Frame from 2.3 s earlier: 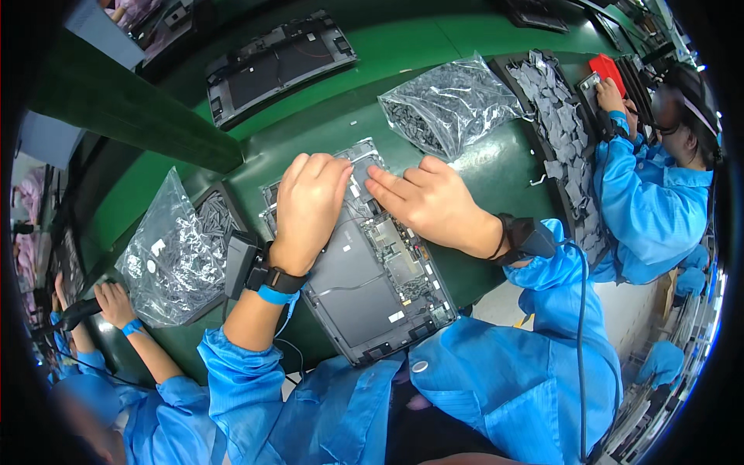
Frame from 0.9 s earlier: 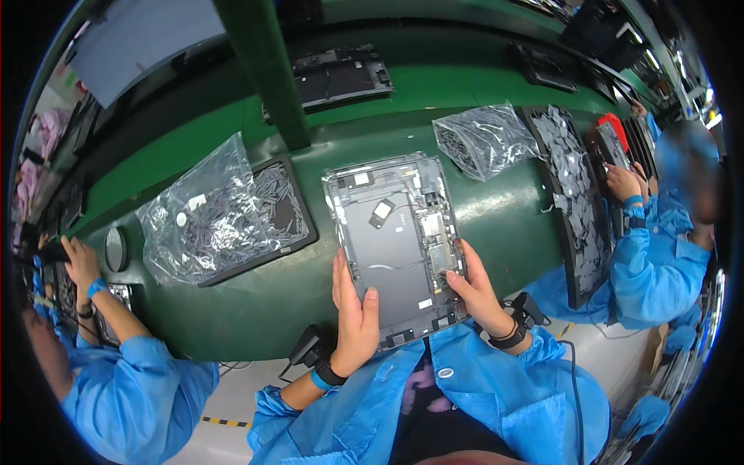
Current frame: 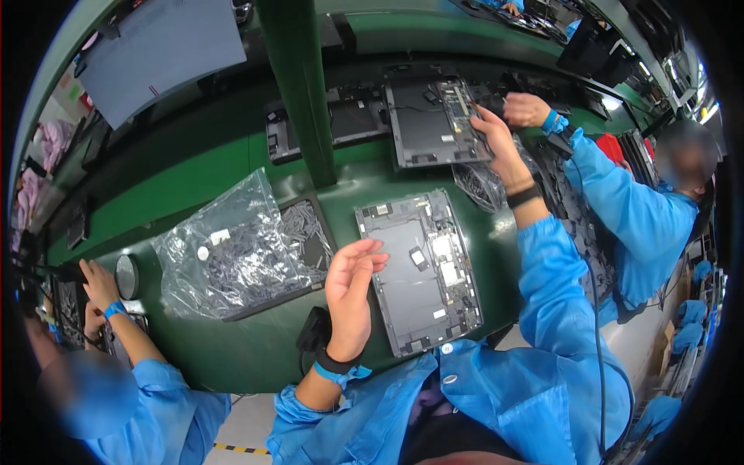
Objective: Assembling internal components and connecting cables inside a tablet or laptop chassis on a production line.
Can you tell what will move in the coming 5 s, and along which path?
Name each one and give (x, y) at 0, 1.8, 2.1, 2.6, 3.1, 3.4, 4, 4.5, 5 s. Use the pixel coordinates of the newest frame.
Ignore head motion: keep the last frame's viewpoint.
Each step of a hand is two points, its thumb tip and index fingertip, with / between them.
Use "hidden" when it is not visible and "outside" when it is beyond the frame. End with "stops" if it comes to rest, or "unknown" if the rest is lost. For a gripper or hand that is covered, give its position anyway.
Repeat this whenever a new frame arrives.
open gray tablet chassis: (436, 121) (372, 110) stops
open gray tablet chassis: (337, 122) (234, 136) (169, 177) (364, 289) (423, 271) (442, 339) hidden hidden hidden
open gray tablet chassis: hidden (442, 117) (431, 118) (438, 111) (484, 171) (424, 229) (386, 273) (411, 281) (413, 284)
left hand: (368, 260)/(370, 242) (222, 158)/(224, 150) (143, 203)/(147, 193) (296, 301)/(280, 287) (377, 277)/(346, 245) (396, 270)/(376, 238) (343, 298)/(319, 270) (383, 317)/(349, 284) (294, 264)/(295, 256)
right hand: (471, 119)/(465, 105) (489, 116)/(499, 115) (475, 108)/(480, 110) (487, 97)/(482, 100) (542, 215)/(533, 197) (476, 286)/(482, 255) (512, 249)/(508, 242) (469, 263)/(464, 225) (433, 177)/(433, 172)

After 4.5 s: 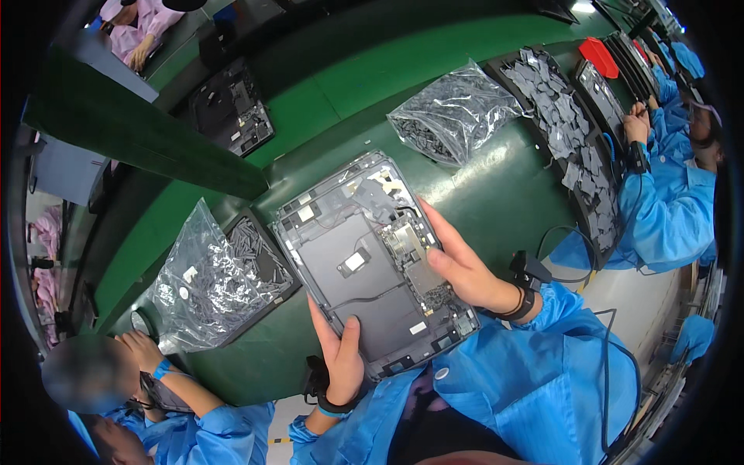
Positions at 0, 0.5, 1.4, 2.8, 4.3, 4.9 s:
left hand: (350, 320)/(313, 290) (256, 284)/(255, 275) (256, 261)/(252, 263) (280, 286)/(274, 277) (342, 288)/(336, 280) (341, 287)/(335, 279)
right hand: (427, 249)/(417, 199) (376, 143)/(375, 136) (400, 153)/(397, 148) (400, 180)/(386, 158) (400, 171)/(396, 160) (403, 179)/(392, 159)

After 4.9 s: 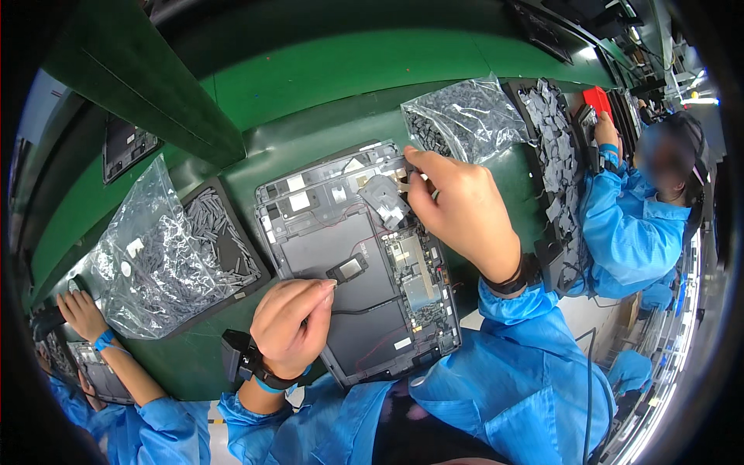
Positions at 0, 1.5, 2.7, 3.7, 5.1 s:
left hand: (325, 290)/(325, 283) (323, 288)/(326, 282) (324, 288)/(328, 282) (325, 288)/(325, 284) (327, 280)/(322, 264)
right hand: (417, 180)/(411, 155) (428, 173)/(422, 162) (420, 167)/(417, 151) (415, 171)/(411, 155) (426, 166)/(419, 145)

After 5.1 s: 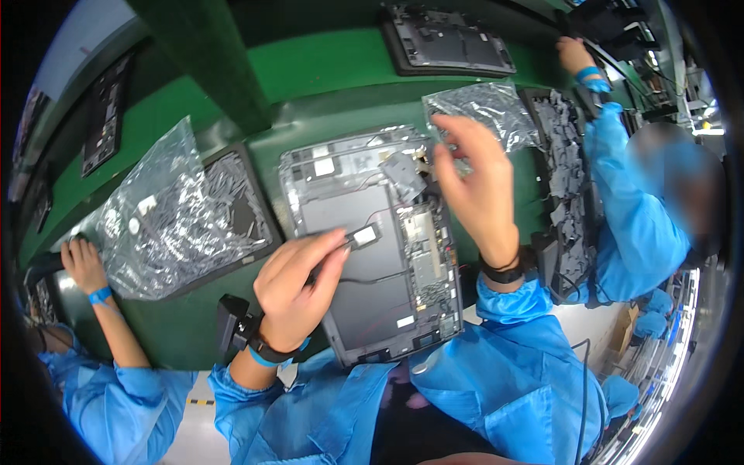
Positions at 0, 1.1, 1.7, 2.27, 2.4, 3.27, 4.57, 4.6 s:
left hand: (339, 250)/(337, 231) (378, 213)/(408, 163) (378, 147)/(379, 138) (379, 149)/(381, 140) (378, 148)/(381, 139) (377, 151)/(377, 143) (387, 147)/(388, 130) (389, 147)/(390, 131)
right hand: (443, 150)/(438, 130) (411, 208)/(415, 200) (418, 153)/(422, 150) (406, 145)/(407, 136) (405, 145)/(405, 137) (413, 154)/(414, 145) (430, 153)/(430, 139) (427, 149)/(428, 136)

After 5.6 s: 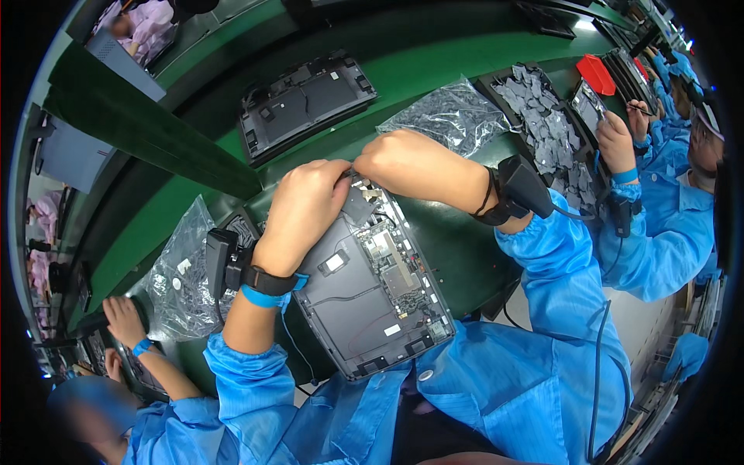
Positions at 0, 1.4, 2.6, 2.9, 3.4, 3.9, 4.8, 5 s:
open gray tablet chassis: (363, 274) (363, 274) (355, 274) (345, 268) (384, 64) (366, 67) (343, 84) (343, 84)
open gray tablet chassis: (306, 106) (306, 106) (306, 106) (306, 106) (260, 130) (249, 134) (139, 220) (145, 265)
left hand: (346, 182)/(345, 173) (341, 188)/(339, 175) (321, 323)/(297, 289) (307, 317)/(292, 273) (202, 183)/(197, 196) (204, 187)/(200, 202) (109, 279)/(112, 274) (117, 309)/(119, 300)
right hand: (376, 173)/(376, 169) (394, 215)/(377, 194) (414, 283)/(409, 242) (438, 271)/(432, 217) (423, 52)/(414, 44) (411, 54)/(402, 41) (452, 140)/(439, 136) (449, 158)/(436, 155)

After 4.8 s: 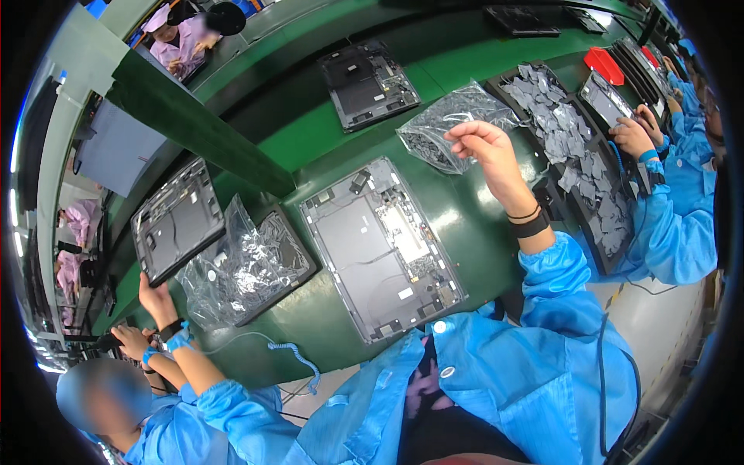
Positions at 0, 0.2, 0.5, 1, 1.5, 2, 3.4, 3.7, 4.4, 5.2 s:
open gray tablet chassis: (178, 221) (183, 260) (319, 292) (384, 263) stops
left hand: (144, 274)/(148, 270) (150, 300)/(153, 293) (216, 262)/(224, 240) (309, 206)/(323, 195) (282, 214)/(278, 195) (268, 253)/(268, 248) (282, 237)/(277, 233) (324, 244)/(321, 235) (352, 235)/(354, 221) (350, 231)/(351, 214)
right hand: (463, 135)/(451, 132) (461, 151)/(449, 149) (449, 160)/(435, 160) (432, 175)/(416, 156) (436, 147)/(435, 145) (423, 146)/(423, 140) (398, 164)/(398, 159) (398, 172)/(393, 163) stops

